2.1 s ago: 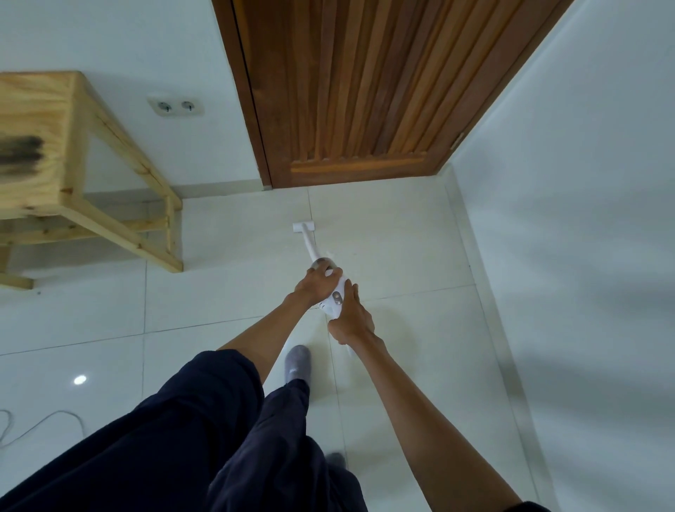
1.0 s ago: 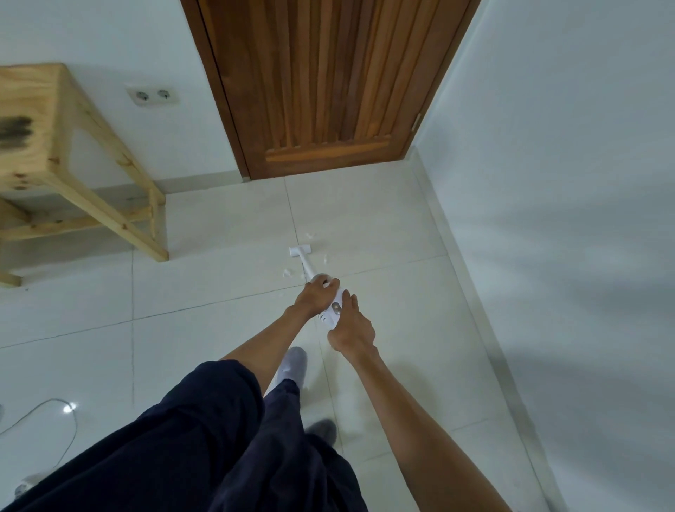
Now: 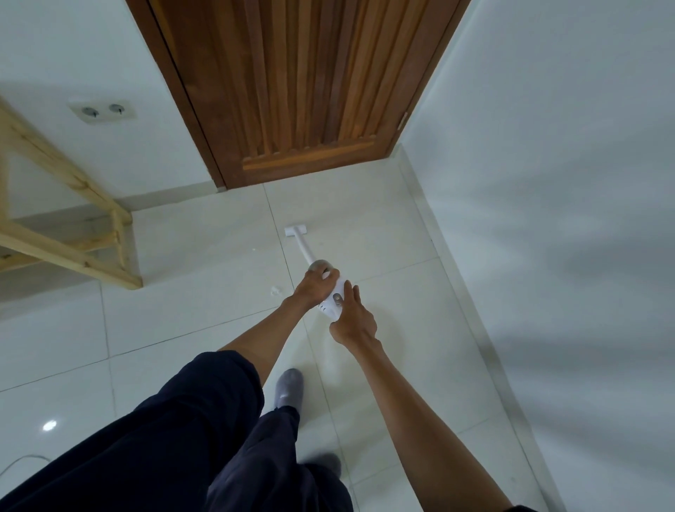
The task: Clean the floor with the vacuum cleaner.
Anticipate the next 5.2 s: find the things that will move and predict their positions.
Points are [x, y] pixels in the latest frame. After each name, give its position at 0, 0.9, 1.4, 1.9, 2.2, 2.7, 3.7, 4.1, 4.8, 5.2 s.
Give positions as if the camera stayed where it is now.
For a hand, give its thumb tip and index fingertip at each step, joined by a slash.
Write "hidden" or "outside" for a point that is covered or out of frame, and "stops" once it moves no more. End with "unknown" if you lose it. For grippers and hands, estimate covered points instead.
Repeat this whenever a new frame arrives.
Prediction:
white stick vacuum cleaner: [326, 282] [354, 384] [349, 445] [324, 416] [313, 411] [318, 481] [338, 484] [333, 407] [350, 414] [368, 491]
left hand: [337, 272]/[337, 279] [365, 372]/[360, 370] [362, 424]/[358, 412] [335, 394]/[335, 389] [324, 388]/[323, 381] [331, 452]/[328, 449] [354, 463]/[348, 450] [347, 391]/[344, 385] [368, 404]/[362, 396] [389, 483]/[380, 460]
right hand: [340, 320]/[350, 282] [365, 450]/[381, 397] outside/[379, 457] [340, 482]/[351, 422] [327, 479]/[335, 414] outside/[341, 481] outside/[367, 495] [338, 468]/[360, 418] [355, 475]/[377, 426] outside

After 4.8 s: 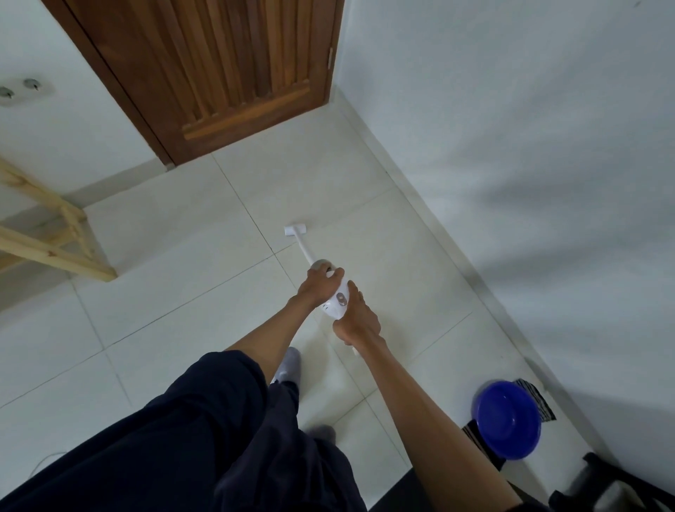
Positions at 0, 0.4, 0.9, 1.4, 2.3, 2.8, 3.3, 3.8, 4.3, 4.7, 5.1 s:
white stick vacuum cleaner: [329, 282] [359, 335] [380, 356] [378, 292] [368, 292] [326, 372] [256, 391] [204, 406] [189, 424] [165, 404] [134, 374]
left hand: [342, 270]/[338, 273] [374, 324]/[366, 319] [395, 345]/[385, 336] [388, 283]/[380, 281] [379, 288]/[373, 282] [345, 370]/[341, 358] [274, 389]/[278, 379] [232, 406]/[242, 390] [220, 417]/[228, 407] [190, 392]/[205, 378] [158, 356]/[174, 343]
right hand: [342, 319]/[353, 282] [371, 380]/[385, 340] [391, 396]/[407, 361] [390, 334]/[398, 301] [368, 336]/[388, 301] [304, 425]/[344, 389] [212, 443]/[267, 413] [155, 451]/[209, 427] [138, 477]/[185, 446] [130, 467]/[178, 416] [110, 432]/[155, 374]

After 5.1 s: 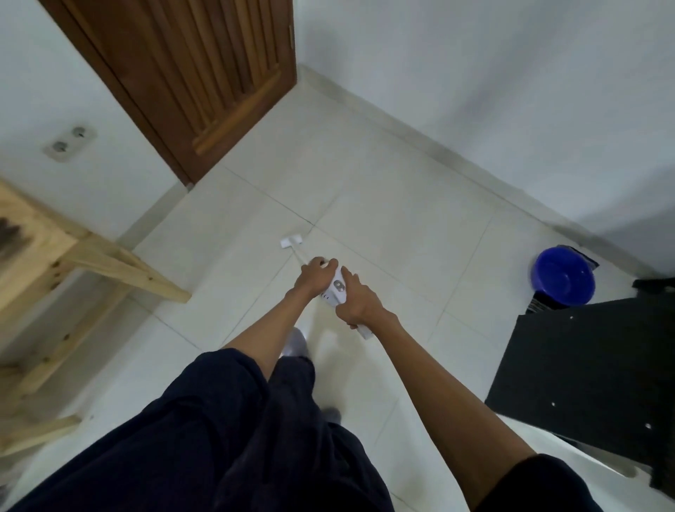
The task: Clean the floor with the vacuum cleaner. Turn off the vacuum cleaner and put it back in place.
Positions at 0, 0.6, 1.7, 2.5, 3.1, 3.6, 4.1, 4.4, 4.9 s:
white stick vacuum cleaner: [326, 280] [261, 206] [245, 132] [253, 76] [306, 50] [314, 51] [288, 44] [275, 43] outside
left hand: [337, 261]/[329, 262] [267, 194]/[267, 197] [248, 124]/[248, 132] [251, 72]/[250, 84] [304, 48]/[301, 57] [310, 50]/[308, 58] [278, 32]/[285, 49] [263, 34]/[268, 54] outside
right hand: [344, 309]/[347, 267] [281, 221]/[272, 186] [265, 139]/[254, 115] [275, 71]/[259, 53] [336, 48]/[315, 32] [346, 47]/[322, 33] [294, 16]/[304, 36] [278, 11]/[284, 27] outside

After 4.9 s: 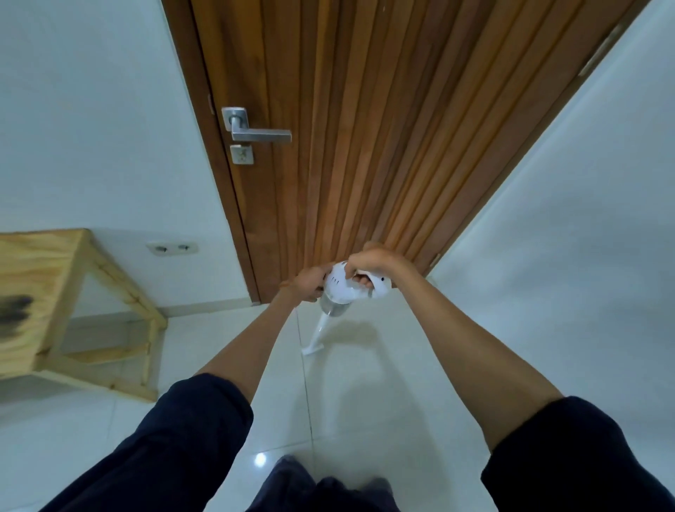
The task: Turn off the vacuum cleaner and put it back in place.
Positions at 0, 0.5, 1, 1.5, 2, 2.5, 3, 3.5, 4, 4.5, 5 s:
white stick vacuum cleaner: [336, 299] [333, 290] [305, 282] [229, 279] [107, 268] [42, 267] [36, 249] [34, 233] [38, 238] stops
left hand: [340, 267]/[338, 282] [342, 273]/[349, 249] [317, 257]/[314, 239] [231, 239]/[223, 224] [107, 225]/[110, 217] [61, 224]/[43, 234] [52, 207]/[37, 218] [51, 195]/[30, 199] [53, 198]/[49, 196] [46, 197]/[44, 189] [39, 196]/[46, 191]
right hand: [352, 276]/[357, 277] [359, 260]/[354, 257] [332, 249]/[329, 234] [235, 197]/[222, 204] [108, 173]/[99, 176] [71, 191]/[53, 187] [48, 182]/[20, 171] [32, 182]/[31, 147] [35, 187]/[44, 157] [33, 185]/[39, 160] [18, 180]/[38, 166]

